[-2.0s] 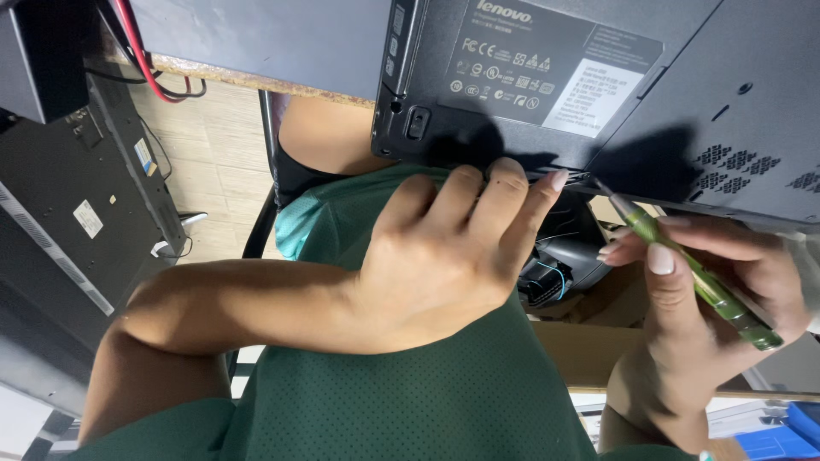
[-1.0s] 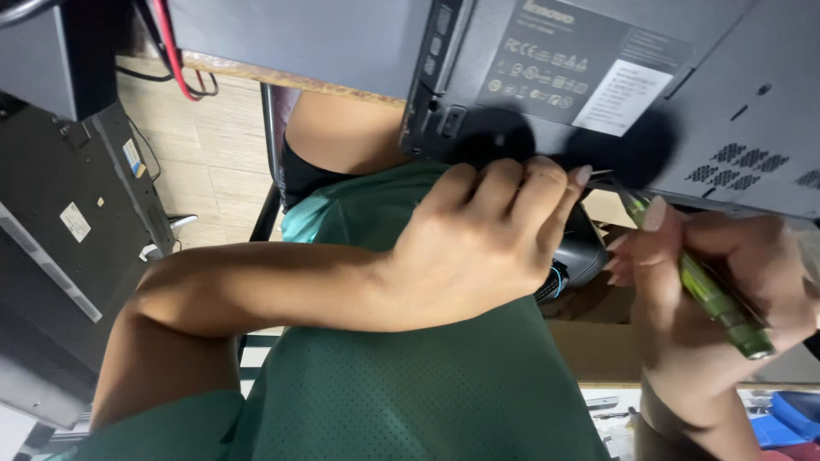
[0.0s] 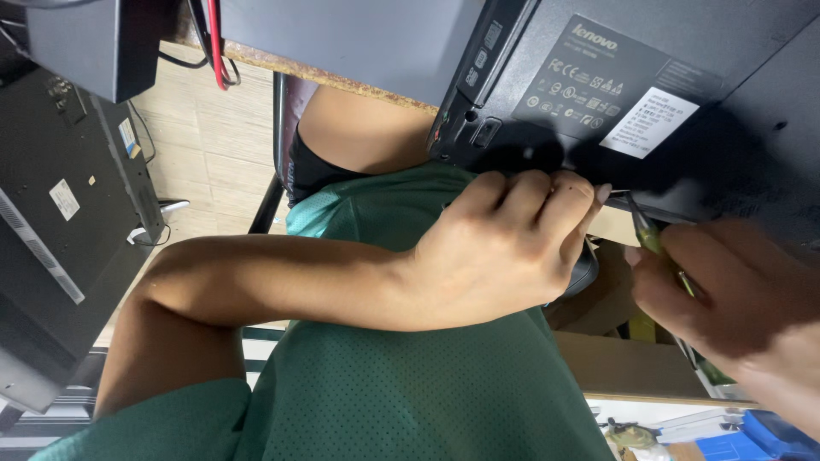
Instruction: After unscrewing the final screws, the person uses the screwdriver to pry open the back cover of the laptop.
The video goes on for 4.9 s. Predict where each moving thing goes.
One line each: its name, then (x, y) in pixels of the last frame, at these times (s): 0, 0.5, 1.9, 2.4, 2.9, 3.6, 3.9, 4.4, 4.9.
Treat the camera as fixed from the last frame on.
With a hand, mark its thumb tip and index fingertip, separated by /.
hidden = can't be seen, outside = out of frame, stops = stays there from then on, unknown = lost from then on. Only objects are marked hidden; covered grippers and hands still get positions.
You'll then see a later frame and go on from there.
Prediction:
green precision screwdriver: (679, 275) (674, 271) (734, 287) (728, 285) (716, 290) (683, 294) (677, 286) (693, 295) (753, 290)
black metal tweezers: (616, 192) (623, 193) (611, 179) (616, 178) (633, 183) (624, 186) stops
left hand: (599, 202)/(573, 181) (593, 205)/(597, 186) (610, 187)/(614, 182) (609, 190)/(620, 181) (615, 186)/(610, 180) (604, 190)/(590, 190) (593, 192)/(588, 189) (594, 192)/(586, 187) (614, 196)/(574, 180)
right hand: (645, 261)/(657, 273) (667, 255)/(677, 272) (710, 270)/(720, 260) (703, 230)/(672, 273) (709, 233)/(705, 266) (636, 273)/(674, 258) (671, 297)/(648, 254) (641, 278)/(651, 249) (707, 272)/(689, 279)

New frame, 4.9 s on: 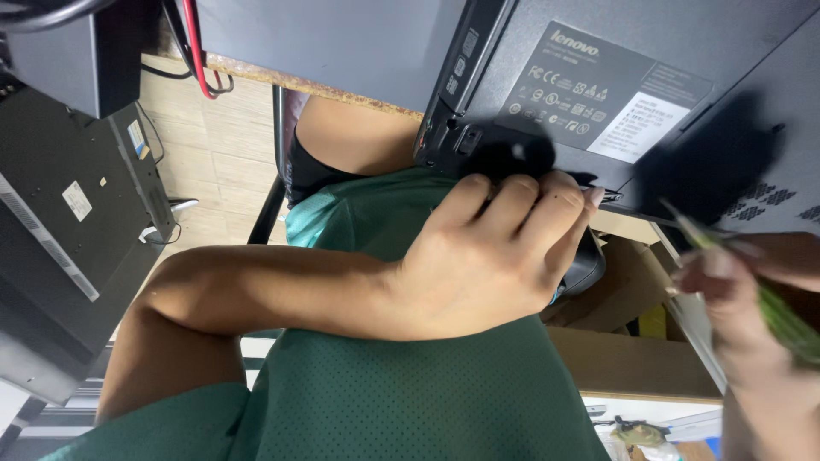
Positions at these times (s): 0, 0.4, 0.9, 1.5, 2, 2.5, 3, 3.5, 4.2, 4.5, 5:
green precision screwdriver: (758, 295) (731, 296) (717, 299) (700, 300) (677, 301) (679, 310) (727, 288) (714, 297) (689, 301) (677, 300) (704, 291)
left hand: (599, 205)/(559, 189) (609, 202)/(558, 185) (611, 202)/(569, 184) (598, 201)/(560, 185) (560, 216)/(549, 195) (570, 215)/(553, 192) (570, 216)/(559, 179) (597, 204)/(552, 189) (573, 214)/(551, 187) (560, 224)/(547, 192) (560, 215)/(544, 195)
right hand: (711, 276)/(692, 282) (673, 267)/(702, 248) (680, 242)/(650, 265) (666, 241)/(653, 272) (636, 286)/(654, 253) (661, 278)/(630, 246) (664, 257)/(686, 233) (677, 230)/(647, 267) (649, 315)/(658, 261) (677, 284)/(643, 252) (651, 241)/(643, 263)

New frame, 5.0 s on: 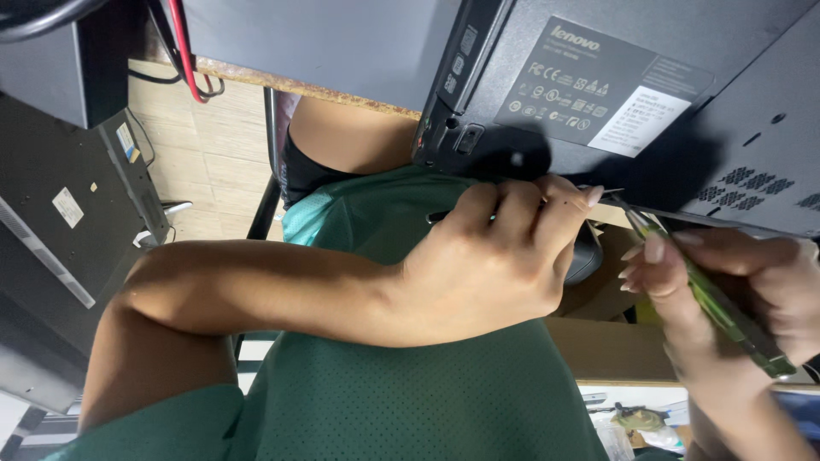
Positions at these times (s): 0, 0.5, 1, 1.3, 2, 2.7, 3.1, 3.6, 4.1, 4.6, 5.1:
green precision screwdriver: (702, 287) (718, 295) (706, 294) (706, 293) (694, 293) (678, 302) (684, 307) (721, 294) (738, 282) (732, 287) (727, 294)
black metal tweezers: (610, 192) (611, 191) (609, 189) (609, 189) (607, 191) (603, 192) (604, 195) (600, 196) (564, 202) (576, 204) (595, 216)
left hand: (561, 217)/(544, 196) (557, 219)/(541, 195) (557, 221)/(535, 202) (554, 221)/(533, 206) (550, 219)/(529, 214) (549, 221)/(534, 208) (564, 225)/(541, 201) (553, 218)/(552, 192) (557, 219)/(595, 196) (575, 218)/(599, 201) (618, 215)/(561, 236)
right hand: (650, 239)/(641, 259) (698, 212)/(635, 263) (681, 217)/(673, 271) (669, 227)/(640, 264) (630, 257)/(660, 265) (640, 271)/(647, 259) (621, 262)/(681, 301) (675, 274)/(692, 266) (706, 274)/(727, 267) (704, 277)/(724, 271) (699, 285)/(722, 279)

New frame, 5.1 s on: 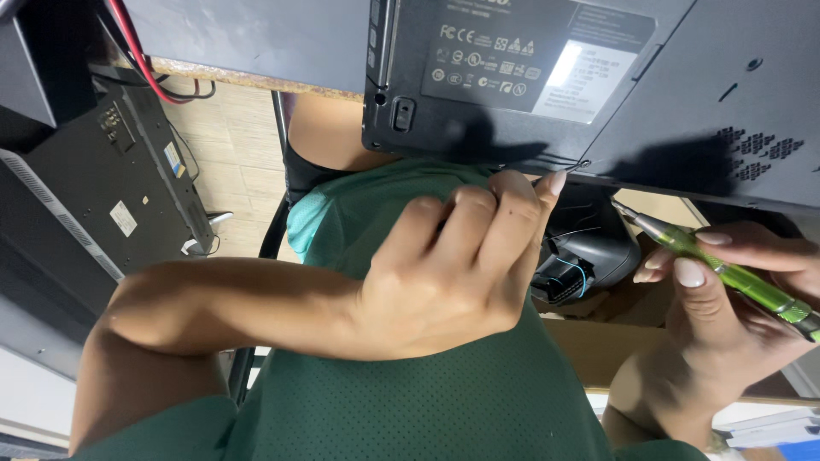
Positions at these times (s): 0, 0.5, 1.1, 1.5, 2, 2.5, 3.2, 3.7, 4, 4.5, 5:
green precision screwdriver: (720, 269) (724, 275) (719, 274) (721, 274) (716, 274) (715, 269) (711, 261) (714, 266) (716, 269) (703, 264) (684, 265)
black metal tweezers: (536, 179) (579, 171) (535, 184) (531, 189) (522, 182) (528, 180) (529, 177) (526, 176) (541, 169) (577, 166) (574, 162)
left hand: (563, 178)/(498, 203) (546, 190)/(557, 168) (549, 195)/(542, 184) (516, 205)/(557, 168) (509, 191)/(557, 168) (537, 198)/(566, 172) (536, 189)/(564, 163) (509, 186)/(566, 158) (557, 184)/(548, 158) (538, 175)/(569, 153) (529, 175)/(556, 155)
right hand: (684, 259)/(718, 253) (680, 258)/(713, 254) (670, 254)/(702, 253) (672, 254)/(705, 251) (666, 251)/(695, 246) (663, 246)/(691, 241) (662, 236)/(697, 230) (666, 237)/(698, 236) (668, 240)/(700, 236) (648, 233)/(692, 226) (645, 224)/(684, 233)

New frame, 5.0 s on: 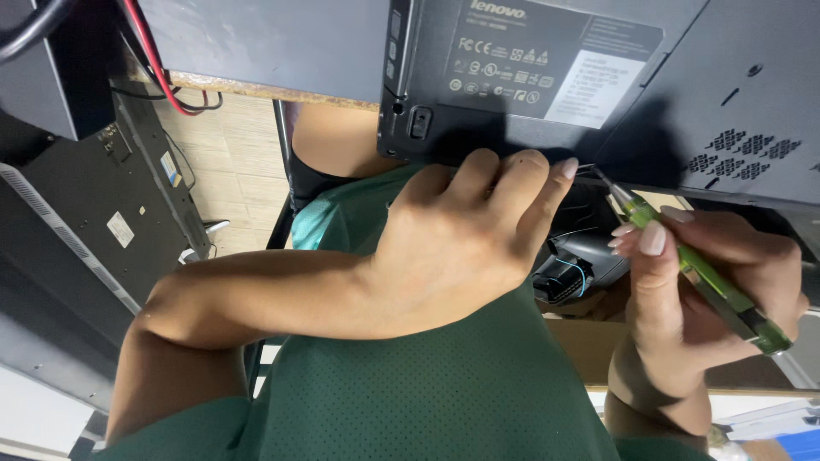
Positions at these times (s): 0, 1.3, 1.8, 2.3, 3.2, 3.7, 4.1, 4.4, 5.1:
green precision screwdriver: (692, 264) (645, 279) (648, 271) (664, 266) (666, 276) (658, 267) (645, 272) (656, 276) (663, 267)
black metal tweezers: (584, 168) (565, 170) (558, 164) (561, 162) (556, 158) stops
left hand: (541, 181)/(567, 161) (539, 175)/(539, 167) (543, 165)/(504, 188) (541, 166)/(518, 177) (507, 186)/(502, 194) (519, 175)/(502, 190) (511, 188)/(500, 200) (508, 187)/(498, 201) (513, 186)/(504, 189)
right hand: (653, 225)/(690, 233) (620, 254)/(601, 234) (581, 255)/(610, 211) (613, 231)/(655, 229) (602, 251)/(620, 271) (610, 229)/(635, 213) (611, 272)/(608, 222) (628, 261)/(610, 250) (612, 220)/(610, 249)

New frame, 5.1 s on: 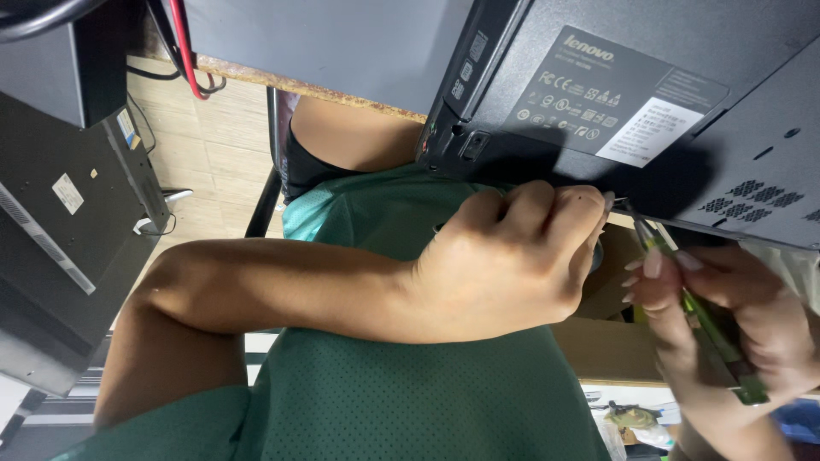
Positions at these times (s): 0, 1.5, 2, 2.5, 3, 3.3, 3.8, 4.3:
green precision screwdriver: (694, 307) (710, 301) (723, 300) (695, 307) (677, 306) (683, 300) (726, 307) (697, 312)
black metal tweezers: (620, 201) (621, 202) (593, 199) (625, 205) (616, 205) (617, 207) (593, 202) (623, 205)
left hand: (574, 223)/(558, 221) (587, 217)/(604, 196) (580, 219)/(607, 196) (599, 215)/(599, 198) (599, 212)/(584, 206) (596, 211)/(586, 201) (583, 222)/(612, 196) (586, 217)/(601, 197)
right hand: (651, 257)/(641, 282) (672, 263)/(678, 260) (682, 238)/(651, 274) (640, 260)/(675, 270) (643, 275)/(655, 286) (634, 274)/(676, 299) (686, 262)/(664, 281) (654, 262)/(691, 295)

